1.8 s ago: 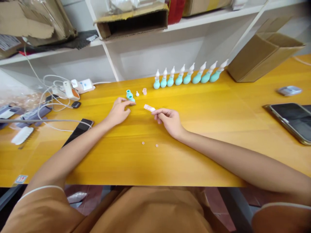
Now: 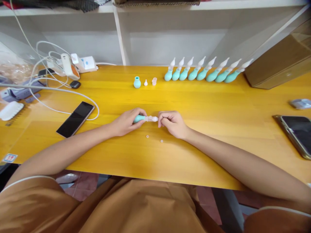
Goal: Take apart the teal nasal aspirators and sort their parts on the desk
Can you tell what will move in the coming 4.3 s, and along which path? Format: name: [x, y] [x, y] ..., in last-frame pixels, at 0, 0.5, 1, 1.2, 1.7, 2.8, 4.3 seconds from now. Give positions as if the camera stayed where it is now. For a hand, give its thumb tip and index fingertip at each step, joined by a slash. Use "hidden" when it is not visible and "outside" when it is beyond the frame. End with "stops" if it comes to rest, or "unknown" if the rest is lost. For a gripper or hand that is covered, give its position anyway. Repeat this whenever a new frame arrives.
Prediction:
teal rubber bulb: [139, 119] [139, 120] [138, 119] [139, 118] [140, 120] [140, 123] [142, 133]
white nozzle tip: [155, 119] [153, 122] [151, 124] [152, 122] [152, 122] [153, 126] [153, 135]
clear plastic chamber: [149, 118] [148, 121] [146, 121] [148, 120] [148, 120] [148, 124] [148, 134]
left hand: [143, 121]/[145, 117] [144, 122]/[143, 120] [141, 122]/[142, 119] [143, 121]/[144, 118] [144, 122]/[144, 118] [143, 126]/[145, 121] [144, 137]/[145, 132]
right hand: [161, 120]/[159, 128] [159, 124]/[157, 132] [157, 128]/[155, 135] [158, 126]/[156, 134] [157, 127]/[157, 134] [150, 135]/[159, 138] [151, 140]/[155, 144]

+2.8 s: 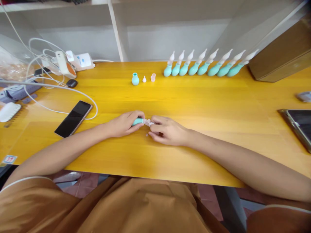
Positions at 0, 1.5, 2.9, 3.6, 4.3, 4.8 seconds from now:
teal rubber bulb: [138, 122] [140, 132] [143, 126] [144, 128] [141, 120] [139, 116]
white nozzle tip: [152, 124] [152, 133] [153, 129] [153, 129] [153, 122] [155, 110]
clear plastic chamber: [147, 122] [147, 133] [148, 128] [149, 128] [148, 120] [148, 111]
left hand: [142, 124]/[143, 119] [143, 136]/[144, 130] [148, 134]/[144, 126] [148, 134]/[141, 127] [148, 127]/[145, 118] [140, 117]/[143, 112]
right hand: [149, 133]/[158, 136] [150, 138]/[155, 142] [149, 135]/[153, 137] [149, 136]/[148, 136] [149, 131]/[157, 133] [162, 109]/[166, 122]

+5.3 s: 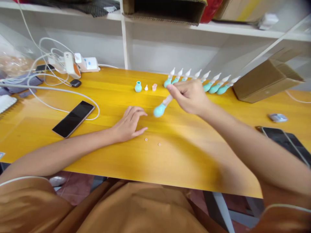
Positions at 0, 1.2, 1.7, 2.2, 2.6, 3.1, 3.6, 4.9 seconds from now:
teal rubber bulb: [159, 111] [160, 85] stops
white nozzle tip: [170, 98] [163, 76] [164, 73] stops
clear plastic chamber: [166, 102] [162, 79] stops
white nozzle tip: [146, 88] [146, 88] [146, 88] [146, 90] [148, 92] [154, 120] [151, 127] [148, 124]
small clear ring: [146, 139] [146, 139] [146, 139] [146, 139] [146, 139] [146, 135] [147, 131] [145, 126]
left hand: [146, 127]/[147, 116] [143, 127]/[147, 121] [142, 127]/[147, 122] [146, 130]/[148, 124] [145, 133]/[146, 132] [146, 139]/[147, 137] [144, 133]/[145, 135] [147, 126]/[144, 125]
right hand: [167, 89]/[173, 104] [157, 77]/[172, 72] [151, 87]/[144, 85] [146, 93]/[142, 92] [152, 94]/[145, 92] [163, 121]/[156, 117] [157, 128]/[151, 125] [160, 130]/[151, 122]

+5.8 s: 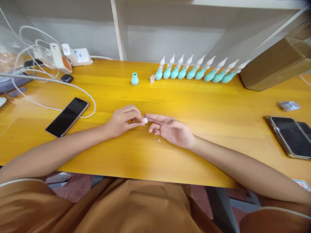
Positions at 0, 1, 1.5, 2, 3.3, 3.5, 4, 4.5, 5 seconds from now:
white nozzle tip: [145, 120] [147, 119] [147, 118] [147, 117] [152, 116] [157, 121] [162, 118] [172, 115] [172, 115]
clear plastic chamber: [153, 78] [153, 78] [153, 78] [153, 78] [153, 78] [154, 80] [156, 83] [166, 93] [172, 95]
left hand: [144, 124]/[143, 123] [145, 123]/[145, 120] [144, 122]/[145, 120] [142, 121]/[146, 119] [150, 83]/[154, 81] [154, 82]/[156, 77] [155, 85]/[156, 81] [167, 96]/[166, 93] [171, 95]/[167, 97]
right hand: [161, 126]/[146, 117] [160, 125]/[147, 117] [161, 124]/[147, 116] [162, 124]/[148, 117] [161, 122]/[150, 113] [158, 118]/[151, 118] [159, 115]/[157, 119] [179, 89]/[178, 94] [181, 94]/[178, 94]

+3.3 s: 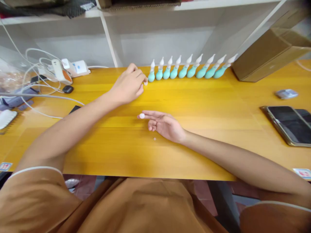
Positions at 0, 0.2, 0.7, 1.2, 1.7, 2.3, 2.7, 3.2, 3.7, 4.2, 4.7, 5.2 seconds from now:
white nozzle tip: [142, 116] [148, 121] [154, 118] [161, 114] stops
clear plastic chamber: [145, 82] [147, 83] [150, 85] [159, 94] [163, 96] [165, 96] [165, 97] [165, 99] [153, 119] [154, 116] stops
small clear ring: [155, 138] [155, 138] [155, 138] [155, 138] [155, 138] [155, 138] [154, 135] [154, 130] [148, 112] [150, 114] stops
left hand: [142, 86]/[146, 84] [147, 84]/[148, 80] [148, 87]/[150, 83] [159, 97]/[158, 94] [161, 95]/[158, 97] [154, 102]/[154, 97] [155, 140]/[157, 138] [154, 131]/[152, 131] [149, 113]/[146, 109] [152, 117]/[148, 113] [153, 118]/[149, 114] [152, 115]/[147, 112]
right hand: [154, 122]/[143, 114] [152, 118]/[145, 118] [152, 115]/[152, 119] [170, 89]/[169, 94] [169, 93]/[168, 94] [165, 98]/[173, 96] [165, 99]/[172, 96] [166, 100]/[171, 97] [153, 120]/[160, 115] [153, 115]/[160, 113] stops

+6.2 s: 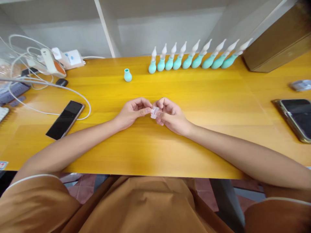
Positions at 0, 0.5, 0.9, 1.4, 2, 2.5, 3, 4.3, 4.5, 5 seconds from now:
white nozzle tip: [163, 109] [163, 109] [163, 109] [163, 109] [163, 107] [166, 99] [167, 99] [156, 91] [153, 94] [151, 99]
clear plastic chamber: [155, 112] [154, 113] [153, 113] [153, 105] [149, 104] stops
right hand: [154, 113]/[162, 109] [154, 113]/[162, 110] [154, 113]/[161, 110] [166, 97]/[170, 99] [164, 108]/[161, 109] [168, 91]/[164, 97] [166, 96]/[171, 100] [165, 107]/[154, 87] [165, 116]/[152, 89] [162, 120]/[150, 96]

